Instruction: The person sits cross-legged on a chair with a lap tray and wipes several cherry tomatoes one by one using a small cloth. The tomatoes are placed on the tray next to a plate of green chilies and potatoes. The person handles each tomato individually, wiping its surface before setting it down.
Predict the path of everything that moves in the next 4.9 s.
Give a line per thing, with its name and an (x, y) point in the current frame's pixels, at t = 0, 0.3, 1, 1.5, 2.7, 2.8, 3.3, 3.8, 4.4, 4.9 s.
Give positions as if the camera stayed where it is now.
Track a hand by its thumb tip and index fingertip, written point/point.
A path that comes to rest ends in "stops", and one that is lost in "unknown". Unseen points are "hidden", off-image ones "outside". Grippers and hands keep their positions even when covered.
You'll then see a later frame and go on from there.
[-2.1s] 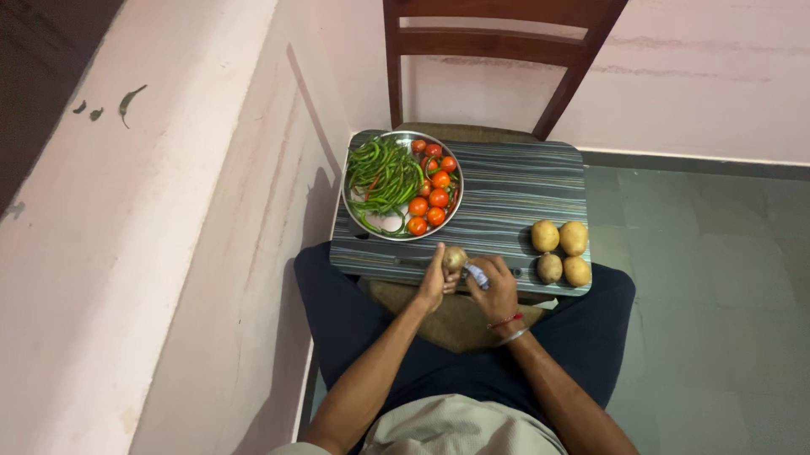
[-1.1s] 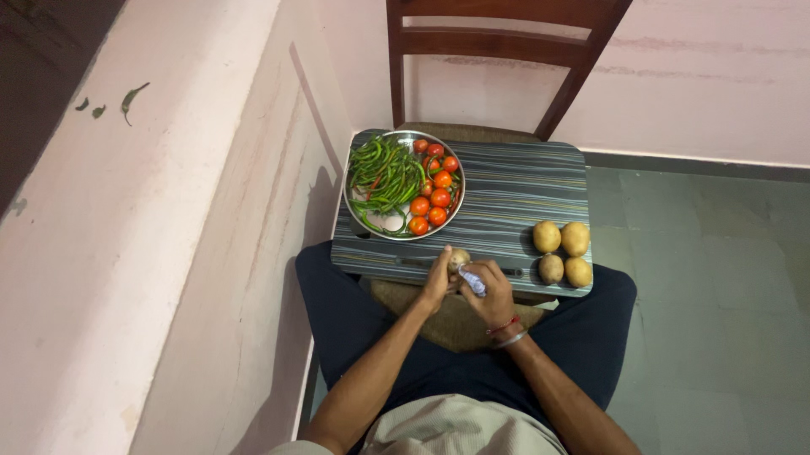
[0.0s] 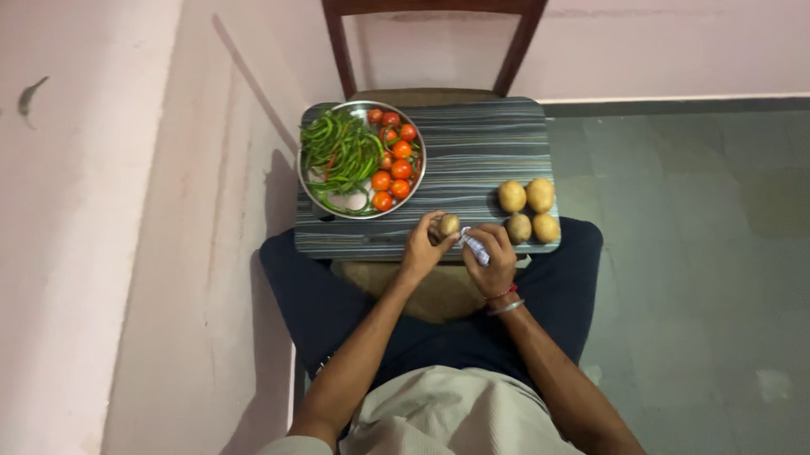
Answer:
small brown potato: (447, 226) (487, 219) stops
red tomato: (382, 201) (382, 201) (382, 201) (382, 201) (382, 201) (382, 201) (378, 187) (408, 207) (421, 213) (430, 208)
small blue-and-white cloth: (476, 248) (522, 238) (543, 228) (517, 253) (477, 267) (478, 268) (471, 261) (447, 213) (439, 220) (437, 226)
left hand: (457, 236)/(443, 213) (488, 235)/(484, 204) (498, 230)/(491, 184) (456, 258)/(441, 217) (387, 218)/(377, 198) (383, 203)/(370, 186) (385, 194)/(367, 178) (404, 211)/(403, 200) (412, 208)/(417, 207) (420, 199)/(432, 202)
right hand: (468, 244)/(471, 231) (511, 227)/(520, 219) (534, 220)/(542, 210) (507, 247)/(512, 236) (470, 270)/(467, 256) (469, 270)/(466, 256) (462, 262)/(461, 250) (436, 215)/(447, 202) (433, 219)/(436, 206) (431, 229)/(430, 212)

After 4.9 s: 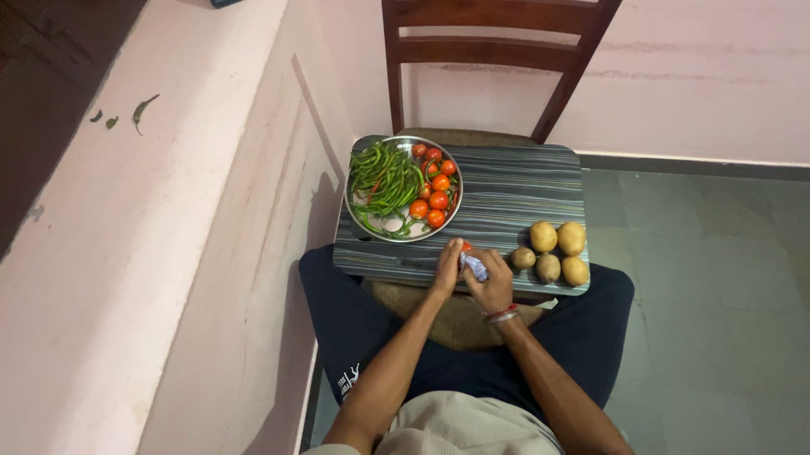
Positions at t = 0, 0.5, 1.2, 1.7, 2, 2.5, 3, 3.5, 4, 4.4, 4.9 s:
left hand: (457, 239)/(467, 244) (455, 242)/(460, 247) (454, 245)/(465, 257) (451, 240)/(460, 243) (461, 246)/(462, 247) (469, 248)/(475, 251) (457, 243)/(470, 248) (446, 235)/(465, 252) (452, 236)/(467, 255) (461, 241)/(470, 262) (437, 235)/(459, 247)

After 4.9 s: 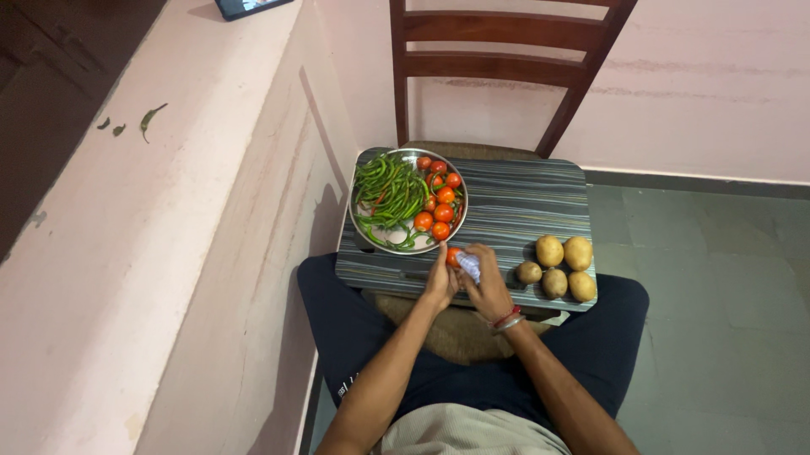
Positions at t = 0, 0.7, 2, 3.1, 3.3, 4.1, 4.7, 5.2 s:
left hand: (440, 244)/(462, 256) (443, 243)/(461, 262) (447, 242)/(462, 263) (463, 248)/(470, 260) (455, 246)/(464, 263) (464, 249)/(467, 257) (454, 248)/(468, 263) (464, 250)/(474, 262)

